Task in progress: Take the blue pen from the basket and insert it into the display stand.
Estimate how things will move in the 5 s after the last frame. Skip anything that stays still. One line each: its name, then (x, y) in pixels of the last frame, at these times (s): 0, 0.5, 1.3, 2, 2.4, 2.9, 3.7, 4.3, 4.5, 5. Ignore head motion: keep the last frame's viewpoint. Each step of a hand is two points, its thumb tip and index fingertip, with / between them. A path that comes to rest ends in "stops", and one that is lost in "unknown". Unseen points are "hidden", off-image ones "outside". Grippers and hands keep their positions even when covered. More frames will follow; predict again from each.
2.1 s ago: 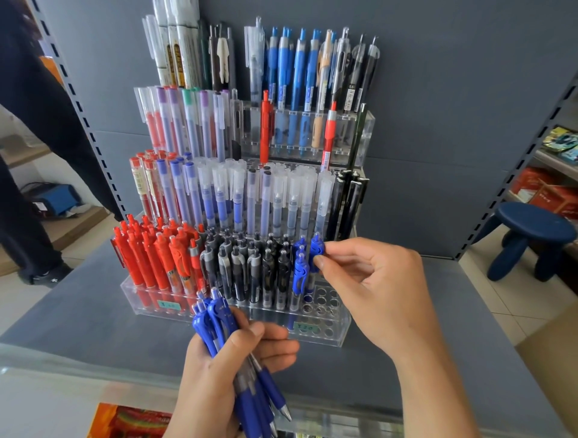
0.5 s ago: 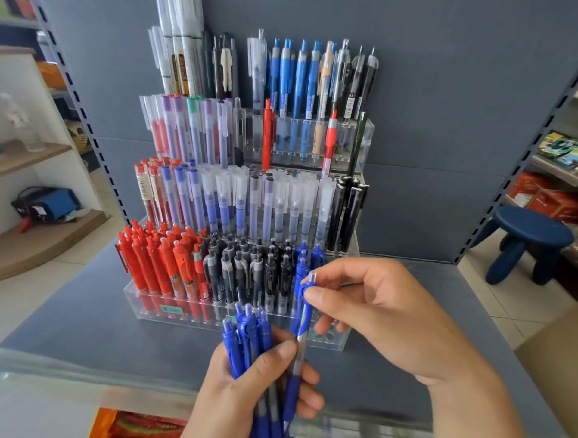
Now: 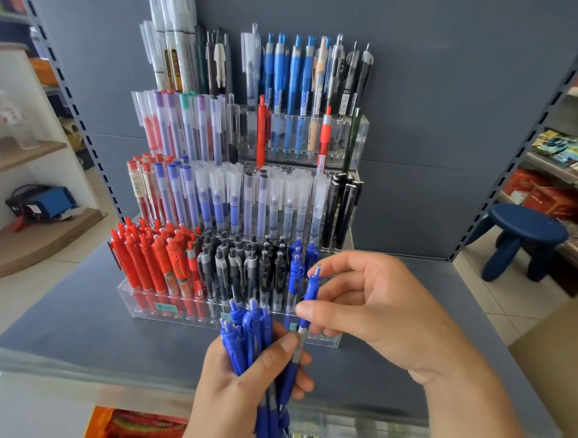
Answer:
bunch of blue pens: (256, 366) (253, 364) (248, 363) (248, 365) (247, 364) (247, 364) (247, 364) (261, 385) (256, 398) (260, 403)
blue click pen: (299, 339) (318, 298) (338, 256) (322, 263) (316, 264) (312, 269) (307, 273) (317, 273) stops
blue click pen: hidden hidden hidden hidden hidden hidden hidden hidden (275, 393) (305, 354)
left hand: (308, 360)/(299, 357) (296, 350)/(282, 342) (282, 338)/(278, 340) (282, 337)/(283, 342) (286, 338)/(279, 342) (280, 336)/(281, 343) (281, 337)/(277, 337) (301, 366)/(306, 383) (309, 376)/(315, 359) (323, 406)/(306, 410)
right hand: (299, 309)/(310, 279) (332, 281)/(327, 242) (358, 252)/(364, 221) (330, 256)/(337, 230) (322, 256)/(328, 232) (314, 264)/(319, 240) (309, 281)/(314, 263) (269, 325)/(284, 319) (265, 364)/(274, 345) (310, 308)/(315, 297)

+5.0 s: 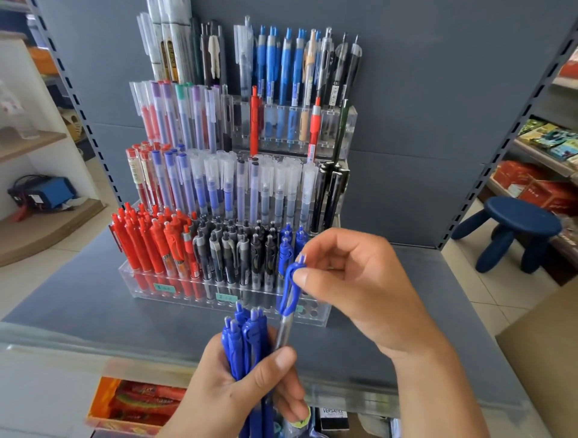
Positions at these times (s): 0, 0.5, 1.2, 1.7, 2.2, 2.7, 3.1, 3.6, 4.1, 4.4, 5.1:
blue click pen: (286, 321) (281, 307) (332, 244) (316, 246) (307, 254) (301, 259) (296, 267) stops
blue click pen: hidden hidden hidden hidden hidden hidden hidden hidden (269, 326) (275, 310) (313, 250)
left hand: (301, 365)/(290, 375) (298, 362)/(283, 358) (291, 337)/(269, 351) (292, 339)/(273, 353) (285, 340)/(268, 351) (286, 340)/(268, 350) (292, 330)/(268, 348) (298, 337)/(271, 358) (306, 363)/(269, 378) (298, 352)/(267, 378) (300, 348)/(270, 362)
right hand: (293, 282)/(298, 273) (274, 296)/(281, 257) (349, 231)/(355, 198) (329, 235)/(333, 207) (315, 242)/(316, 216) (307, 251)/(303, 225) (302, 269)/(297, 246) (276, 292)/(294, 294) (269, 303)/(271, 296) (267, 313)/(269, 268) (328, 229)/(320, 218)

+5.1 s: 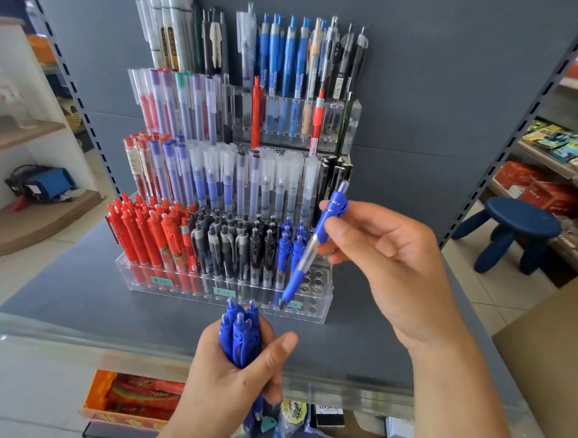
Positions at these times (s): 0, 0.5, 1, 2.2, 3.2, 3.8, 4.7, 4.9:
bunch of blue pens: (243, 357) (242, 356) (241, 355) (239, 354) (254, 360) (245, 360) (248, 356) (250, 357)
blue click pen: (313, 246) (330, 227) (316, 241) stops
blue click pen: hidden hidden hidden hidden (270, 339) (281, 297) (336, 241) (330, 241)
left hand: (298, 345)/(267, 358) (296, 343)/(268, 359) (294, 344)/(267, 358) (281, 326)/(266, 363) (306, 343)/(303, 343) (285, 341)/(289, 344) (289, 337)/(288, 341) (291, 339)/(285, 350)
right hand: (329, 224)/(321, 213) (341, 215)/(338, 199) (320, 235)/(310, 226) (309, 259)/(313, 253) (277, 311)/(270, 305) (296, 278)/(289, 253) (341, 224)/(359, 205) (332, 226)/(349, 208)

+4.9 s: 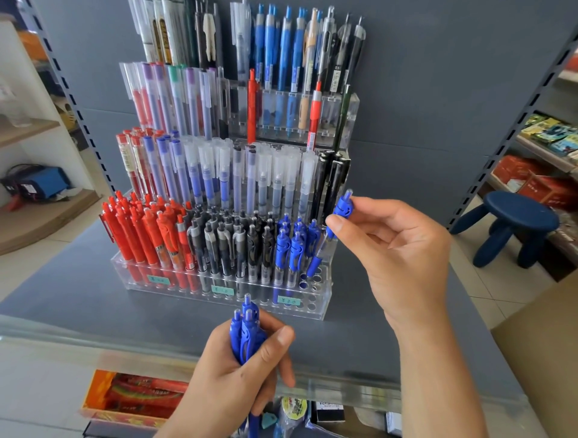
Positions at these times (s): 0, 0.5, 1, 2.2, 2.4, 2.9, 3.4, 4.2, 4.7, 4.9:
bunch of blue pens: (248, 356) (247, 356) (249, 355) (252, 361) (247, 367) (237, 368) (243, 366) (236, 361) stops
blue click pen: (329, 237) (328, 234) (316, 244) (307, 240) stops
blue click pen: hidden hidden hidden hidden (258, 349) (260, 319) (276, 279) (327, 236) (318, 246) (318, 247)
left hand: (290, 337)/(284, 348) (287, 335)/(277, 353) (291, 336)/(280, 355) (295, 342)/(293, 364) (299, 354)/(305, 367) (293, 355)/(280, 376) (291, 351)/(285, 366) (278, 331)/(266, 357) stops
right hand: (330, 221)/(348, 203) (331, 219)/(347, 203) (312, 235)/(325, 223) (260, 324)/(258, 307) (258, 330)/(254, 320) (273, 283)/(267, 281) (286, 273)/(283, 256) (340, 223)/(339, 204) (325, 237)/(319, 222) (326, 241)/(321, 225)

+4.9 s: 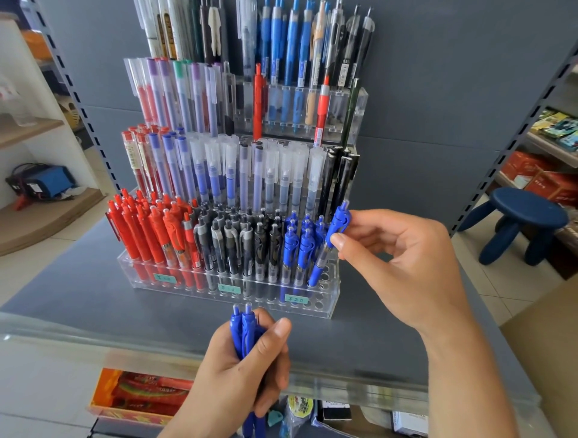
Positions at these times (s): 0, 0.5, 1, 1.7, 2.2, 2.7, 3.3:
bunch of blue pens: (246, 361) (247, 361) (248, 361) (262, 364) (266, 363) (271, 357) (271, 357)
blue click pen: (329, 245) (320, 254) (318, 259) (325, 253) stops
blue click pen: hidden hidden hidden (279, 346) (293, 315) (374, 234) (346, 231)
left hand: (289, 330)/(272, 357) (290, 329)/(273, 356) (288, 330)/(271, 357) (318, 357)/(287, 370) (313, 348)/(283, 368) (317, 349)/(291, 367) (319, 346)/(291, 365)
right hand: (335, 238)/(331, 223) (324, 256)/(322, 244) (319, 271)/(334, 257) (280, 316)/(290, 314) (303, 302)/(302, 278) (396, 227)/(399, 202) (354, 222)/(364, 204)

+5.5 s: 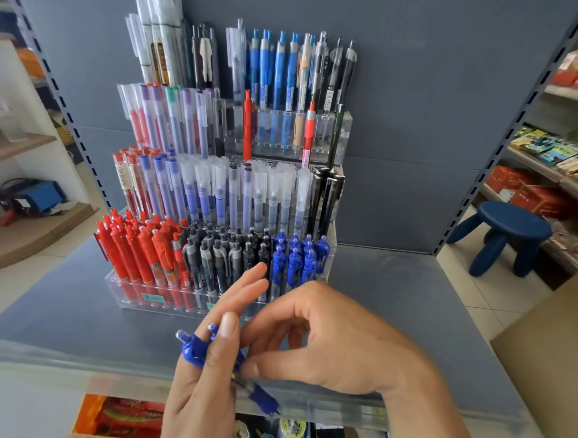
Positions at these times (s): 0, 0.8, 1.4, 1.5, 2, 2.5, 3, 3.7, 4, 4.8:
blue click pen: (239, 361) (284, 360) (344, 252) (346, 249) (323, 266) (323, 259) stops
blue click pen: hidden (245, 382) (250, 385) (252, 386) (250, 385) (245, 381) (253, 357) (273, 316) (275, 312) (341, 257)
right hand: (246, 367)/(235, 355) (271, 356)/(262, 346) (352, 255)/(355, 246) (353, 250)/(356, 242) (321, 270)/(326, 267) (324, 276)/(348, 261) (244, 343)/(264, 335) (284, 298)/(294, 275) (282, 293)/(289, 265) (357, 240)/(367, 219)

